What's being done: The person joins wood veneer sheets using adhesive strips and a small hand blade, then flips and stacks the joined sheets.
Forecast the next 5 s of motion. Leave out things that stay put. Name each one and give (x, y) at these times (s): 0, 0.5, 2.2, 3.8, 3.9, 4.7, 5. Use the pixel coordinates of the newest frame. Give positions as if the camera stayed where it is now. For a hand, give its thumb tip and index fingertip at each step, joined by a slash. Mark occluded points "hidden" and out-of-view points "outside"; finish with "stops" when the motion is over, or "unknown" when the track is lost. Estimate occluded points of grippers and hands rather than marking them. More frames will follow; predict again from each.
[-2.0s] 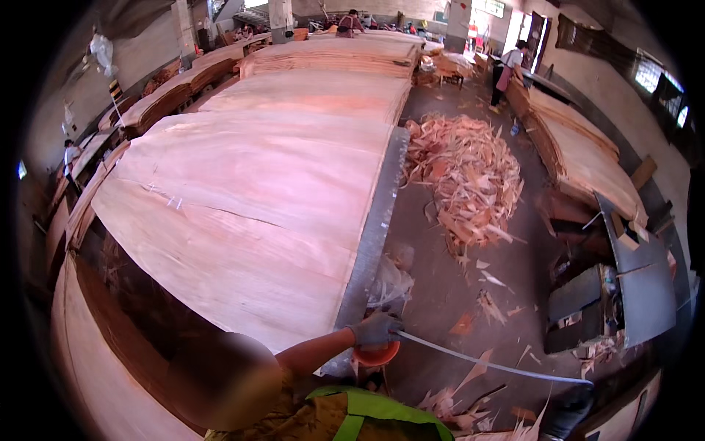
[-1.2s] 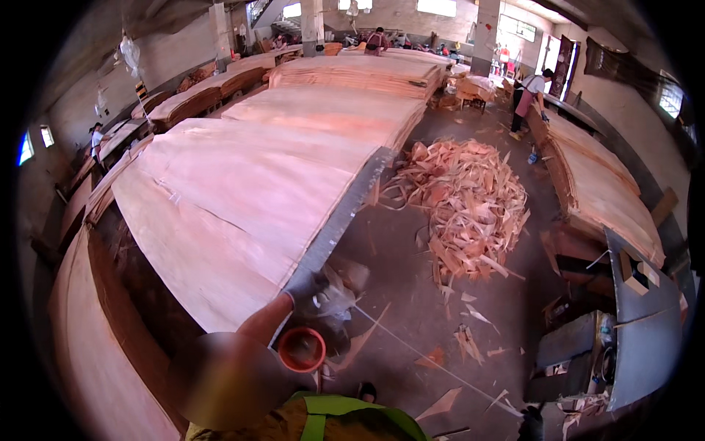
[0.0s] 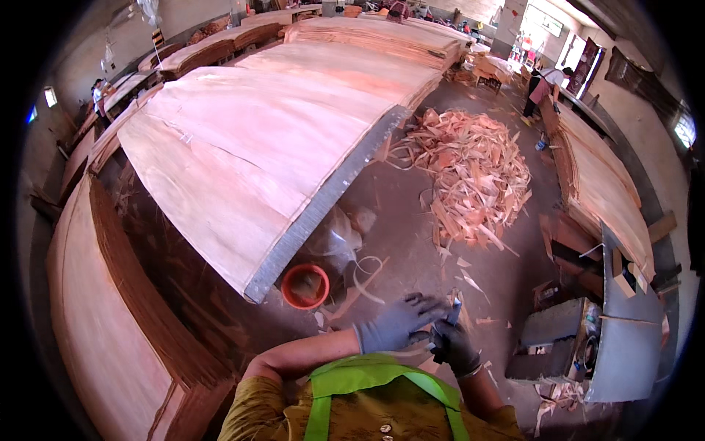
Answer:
long white adhesive tape strip: (441, 316) (391, 334) hidden (250, 286) (228, 274) (242, 252) (255, 262)
small dark hand blade: (453, 314) (416, 292) hidden (267, 282) (240, 261) (274, 239) (303, 236)
left hand: (429, 330)/(443, 309) (329, 311)/(329, 309) outside (150, 234)/(154, 228) (154, 229)/(160, 222) (257, 202)/(266, 202) (288, 220)/(298, 221)
right hand: (437, 323)/(440, 331) (424, 307)/(418, 306) (276, 307)/(271, 307) (270, 269)/(274, 271) (241, 254)/(244, 258) (269, 235)/(271, 235) (295, 230)/(303, 232)

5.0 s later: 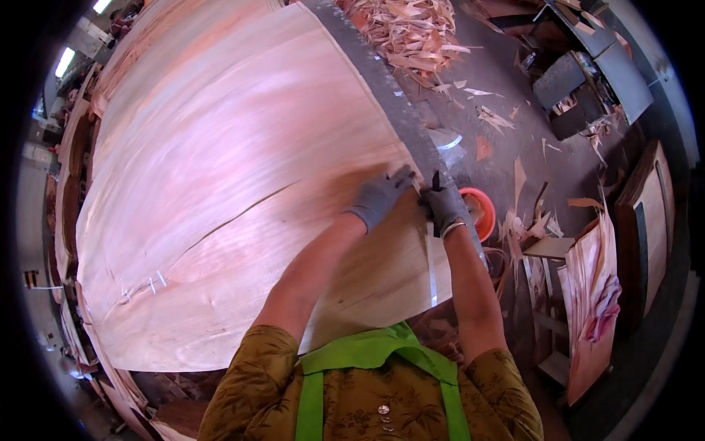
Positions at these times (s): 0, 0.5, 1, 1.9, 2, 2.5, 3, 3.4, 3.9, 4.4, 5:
long white adhesive tape strip: (431, 259) (428, 249) (428, 257) (403, 283) (405, 289) (290, 330) (221, 314) (225, 334) (251, 311) (275, 312) (203, 344)
small dark hand blade: (436, 183) (424, 166) (395, 182) (349, 212) (359, 219) (250, 247) (186, 263) (197, 287) (238, 241) (263, 256) hidden
left hand: (398, 189)/(408, 178) (379, 167)/(388, 151) (382, 162)/(394, 149) (331, 238)/(334, 220) (338, 239)/(343, 223) (239, 288)/(234, 272) (185, 293)/(180, 281) (184, 290)/(183, 277) (223, 251)/(224, 238) (244, 267)/(245, 262) (197, 359)/(189, 347)
right hand: (423, 188)/(427, 180) (412, 173)/(413, 176) (390, 195)/(389, 201) (342, 223)/(347, 232) (347, 233)/(352, 240) (267, 310)/(270, 311) (186, 273)/(189, 275) (197, 295)/(200, 299) (233, 251)/(235, 255) (259, 261)/(262, 266) (208, 351)/(210, 350)

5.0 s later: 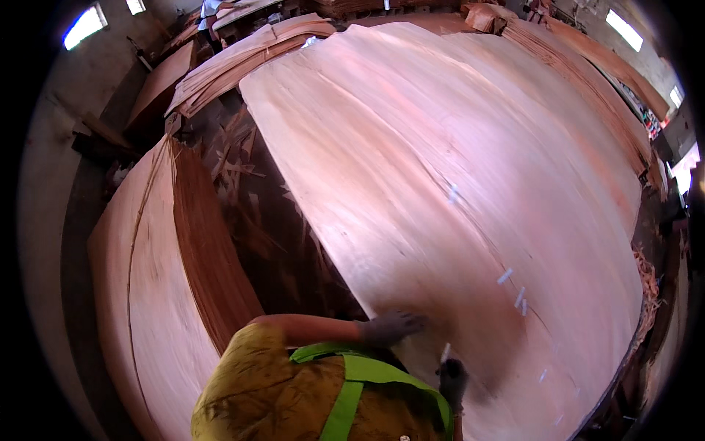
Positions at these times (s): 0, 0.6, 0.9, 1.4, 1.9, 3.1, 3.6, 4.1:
long white adhesive tape strip: (446, 353) (306, 243) (287, 193) (276, 128) (281, 114) (261, 94) (265, 90) (256, 110)
small dark hand blade: hidden hidden hidden hidden (302, 96) (284, 79) (281, 83) (277, 104)
large cracked wood veneer sheet: (479, 204) (479, 204) (479, 204) (479, 204) (479, 204) (479, 204) (479, 204) (373, 98)
left hand: (409, 337)/(427, 327) (280, 252)/(285, 239) (263, 182)/(267, 171) (271, 125)/(277, 114) (280, 97)/(290, 89) (268, 84)/(279, 79) (279, 70)/(289, 64) (242, 96)/(247, 99)
right hand: (444, 366)/(443, 366) (312, 250)/(318, 251) (292, 199)/(295, 200) (280, 130)/(279, 134) (296, 97)/(296, 101) (279, 80)/(276, 83) (277, 84)/(276, 86) (273, 104)/(272, 106)

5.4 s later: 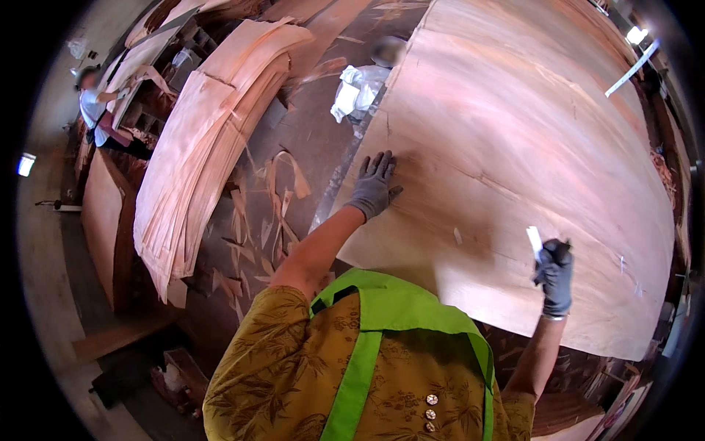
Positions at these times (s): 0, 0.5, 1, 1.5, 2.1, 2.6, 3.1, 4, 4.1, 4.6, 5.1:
long white adhesive tape strip: (535, 243) (439, 195) (431, 187) (413, 200) (408, 173) (478, 242) (483, 272) (521, 349) (523, 344) (524, 334) (526, 334)
small dark hand blade: (565, 247) (434, 147) (410, 131) (409, 167) (413, 137) (494, 253) (505, 252) (530, 357) (529, 353) (534, 343) (533, 342)
left hand: (400, 186)/(392, 159) (397, 194)/(393, 168) (390, 153)/(390, 135) (391, 158)/(397, 141) (387, 138)/(395, 124) (394, 140)/(410, 126) (470, 257)/(490, 246) (415, 304)/(417, 305) (405, 293)/(410, 298) (410, 283)/(412, 286) (407, 283)/(410, 287)
right hand: (541, 249)/(543, 251) (423, 154)/(423, 160) (401, 142)/(404, 146) (406, 167)/(411, 170) (401, 139)/(406, 149) (484, 253)/(480, 257) (494, 254)/(492, 251) (522, 351)/(521, 351) (523, 345)/(523, 346) (526, 335)/(528, 334) (526, 335)/(527, 334)

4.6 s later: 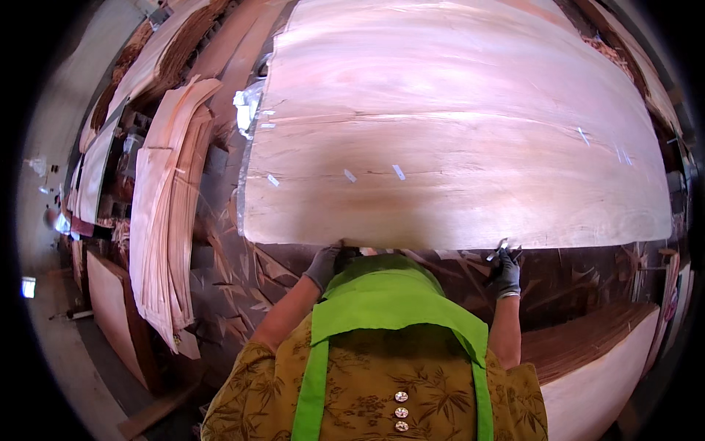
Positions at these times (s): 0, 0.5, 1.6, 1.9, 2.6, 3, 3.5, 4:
long white adhesive tape strip: (499, 249) (499, 247) (506, 253) (523, 279) (382, 196) (377, 171) (372, 142) (370, 137)
small dark hand blade: (515, 254) (513, 252) (514, 258) (540, 287) (394, 189) (395, 228) (388, 139) (384, 132)
large cracked wood veneer sheet: (463, 105) (457, 109) (449, 120) stops
left hand: (341, 241)/(348, 245) (336, 241)/(343, 245) (363, 238)/(366, 214) (360, 244)/(370, 222) (368, 211)/(375, 194) (373, 215)/(387, 202) (372, 212)/(382, 201) (347, 159)/(347, 139)
right hand: (502, 249)/(504, 247) (500, 249)/(500, 247) (501, 255)/(502, 250) (528, 277)/(524, 275) (382, 194)/(385, 202) (385, 234)/(387, 236) (375, 143)/(375, 148) (372, 138)/(376, 145)

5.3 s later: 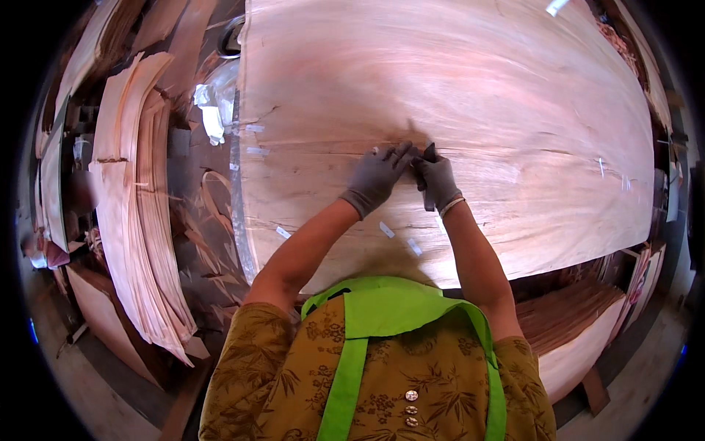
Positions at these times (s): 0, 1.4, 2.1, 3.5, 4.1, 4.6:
small dark hand blade: (430, 154) (522, 276) (553, 271) (599, 210) (594, 176) (599, 178)
large cracked wood veneer sheet: (474, 127) (474, 127) (541, 117) (559, 129) (543, 120) (547, 125)
left hand: (392, 170)/(408, 150) (418, 286)/(423, 279) (386, 280)/(392, 270) (564, 192)/(569, 181) (593, 158)/(592, 152) (586, 154)/(585, 150)
right hand: (413, 153)/(413, 157) (525, 273)/(514, 273) (553, 262)/(547, 254) (595, 210)/(593, 211) (595, 181)/(592, 180) (598, 183)/(596, 184)

